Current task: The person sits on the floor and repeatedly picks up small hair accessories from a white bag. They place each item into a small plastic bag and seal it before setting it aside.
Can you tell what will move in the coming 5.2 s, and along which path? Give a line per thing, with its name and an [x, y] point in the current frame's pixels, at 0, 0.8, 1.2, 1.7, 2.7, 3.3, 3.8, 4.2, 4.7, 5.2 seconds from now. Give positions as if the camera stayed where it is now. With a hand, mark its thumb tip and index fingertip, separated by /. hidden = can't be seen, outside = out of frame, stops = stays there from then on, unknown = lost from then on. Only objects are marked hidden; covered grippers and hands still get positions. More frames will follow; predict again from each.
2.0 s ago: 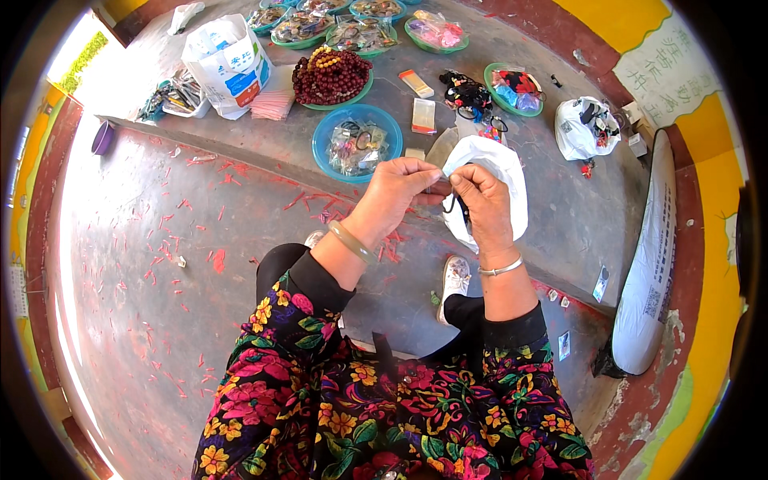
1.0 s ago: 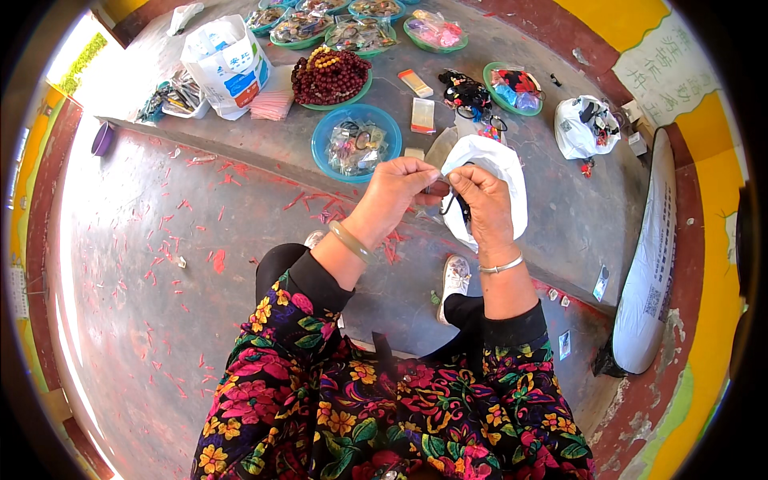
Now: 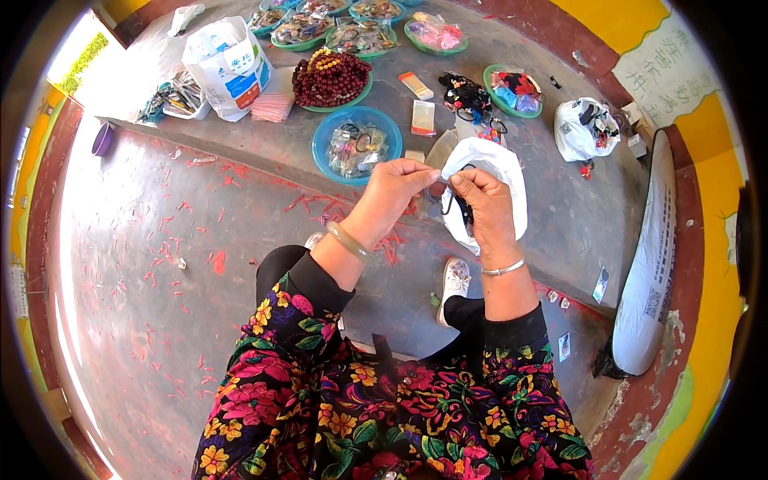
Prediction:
black hair tie in a small clear bag: [446, 197] [453, 187] [448, 185] [450, 184] [451, 180] [460, 176] [451, 177] [438, 170] [435, 170] [432, 162]
left hand: [435, 173]/[437, 177] [444, 190]/[446, 194] [443, 184]/[443, 188] [448, 194]/[443, 197] [447, 196]/[446, 194] [449, 198]/[453, 196] [443, 185]/[445, 191] [437, 181]/[436, 184] [433, 181]/[434, 184] [434, 177]/[435, 178]
right hand: [454, 179]/[451, 180] [474, 170]/[469, 172] [467, 169]/[462, 172] [463, 174]/[460, 174] [468, 171]/[465, 173] [474, 172]/[472, 172] [460, 172]/[458, 173] [456, 175]/[452, 176] stops

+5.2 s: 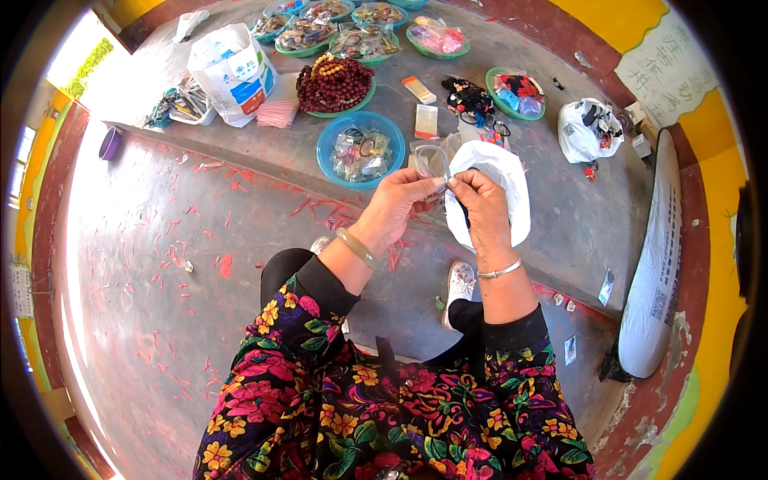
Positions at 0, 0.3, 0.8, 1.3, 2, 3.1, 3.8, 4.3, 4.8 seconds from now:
black hair tie in a small clear bag: [432, 166] [428, 166] [384, 167] [362, 153] hidden hidden hidden hidden hidden
stack of clear bags with red ends: [414, 162] [414, 162] [414, 162] [414, 162] [414, 162] [405, 166] [404, 167] [419, 154] [434, 154]
left hand: [435, 181]/[436, 181] [433, 181]/[433, 185] [390, 164]/[396, 166] [427, 185]/[435, 189] [344, 134]/[354, 140] [352, 138]/[363, 149] [363, 140]/[375, 149] [405, 152]/[413, 158] [431, 162]/[440, 164]
right hand: [452, 181]/[449, 181] [452, 182]/[448, 183] [455, 176]/[446, 172] [458, 176]/[448, 174] [423, 190]/[421, 194] [417, 194]/[423, 197] [430, 184]/[432, 184] [464, 188]/[472, 188] [463, 182]/[466, 177]

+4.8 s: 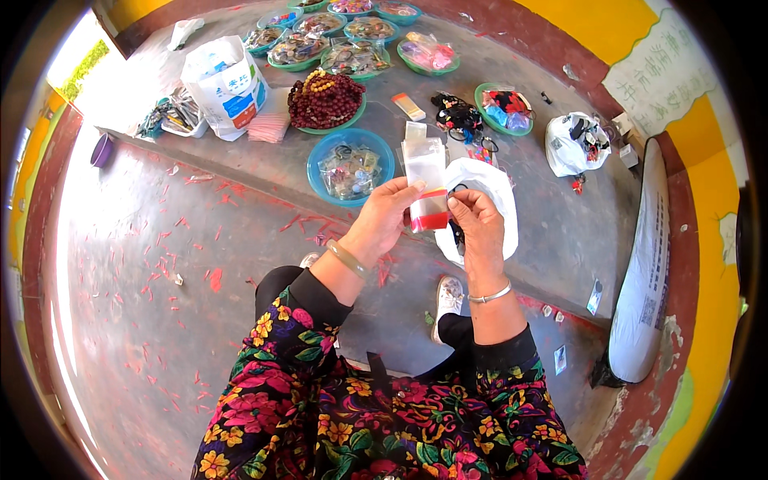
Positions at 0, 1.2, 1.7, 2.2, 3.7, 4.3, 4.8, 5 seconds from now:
stack of clear bags with red ends: [426, 184] [404, 179] [407, 179] [393, 169] [435, 216] [431, 214] stops
left hand: [420, 182]/[429, 184] [400, 178]/[407, 178] [405, 178]/[412, 178] [388, 167]/[397, 162] [437, 213]/[443, 213] [436, 212]/[439, 208] [430, 205]/[434, 204] [434, 210]/[437, 208]
right hand: [451, 201]/[455, 196] [443, 203]/[449, 206] [434, 233]/[434, 226] [443, 233]/[431, 211] [459, 191]/[457, 198] [457, 192]/[457, 200] [452, 199]/[459, 198] [450, 199]/[452, 194]

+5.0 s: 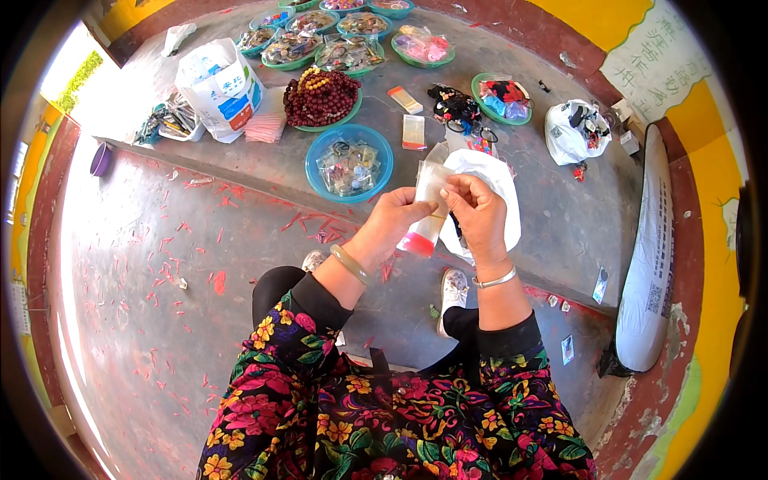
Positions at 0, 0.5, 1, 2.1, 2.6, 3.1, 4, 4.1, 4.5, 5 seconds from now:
stack of clear bags with red ends: [427, 209] [440, 209] [444, 215] [413, 225] stops
single clear bag with red strip: hidden [455, 208] [458, 203] [474, 193] [469, 200] [438, 181] [441, 193] [443, 196] [443, 193] [443, 190]
left hand: [434, 203]/[437, 201] [443, 221]/[450, 198] [447, 229]/[449, 209] [399, 229]/[399, 220] [399, 217]/[391, 208] [434, 191]/[440, 185] [432, 201]/[435, 205] [432, 204]/[435, 208] [430, 200]/[434, 201] [432, 205]/[436, 200]
right hand: [449, 191]/[451, 186] [459, 187]/[458, 183] [472, 181]/[466, 183] [510, 170]/[504, 171] [502, 175]/[495, 176] [479, 177]/[475, 178] [452, 211]/[448, 207] stops

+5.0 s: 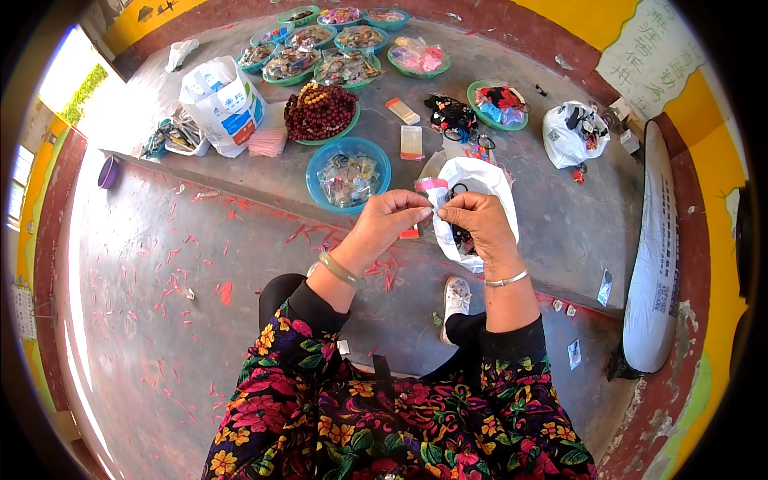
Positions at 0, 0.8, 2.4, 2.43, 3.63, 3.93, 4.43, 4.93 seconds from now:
single clear bag with red strip: [434, 197] [429, 212] [425, 205] [425, 205] [425, 226] [424, 226] [407, 227] [416, 228]
left hand: [424, 212]/[428, 207] [418, 204]/[426, 204] [416, 200]/[425, 197] [416, 200]/[425, 198] [418, 227]/[411, 231] [418, 225]/[413, 230] [409, 231]/[403, 233] [415, 225]/[404, 229]
right hand: [442, 212]/[443, 213] [435, 227]/[442, 225] [447, 211]/[444, 208] [447, 211]/[444, 208] [440, 227]/[437, 220] [442, 222]/[440, 218] [417, 236]/[416, 232] [424, 239]/[430, 241]

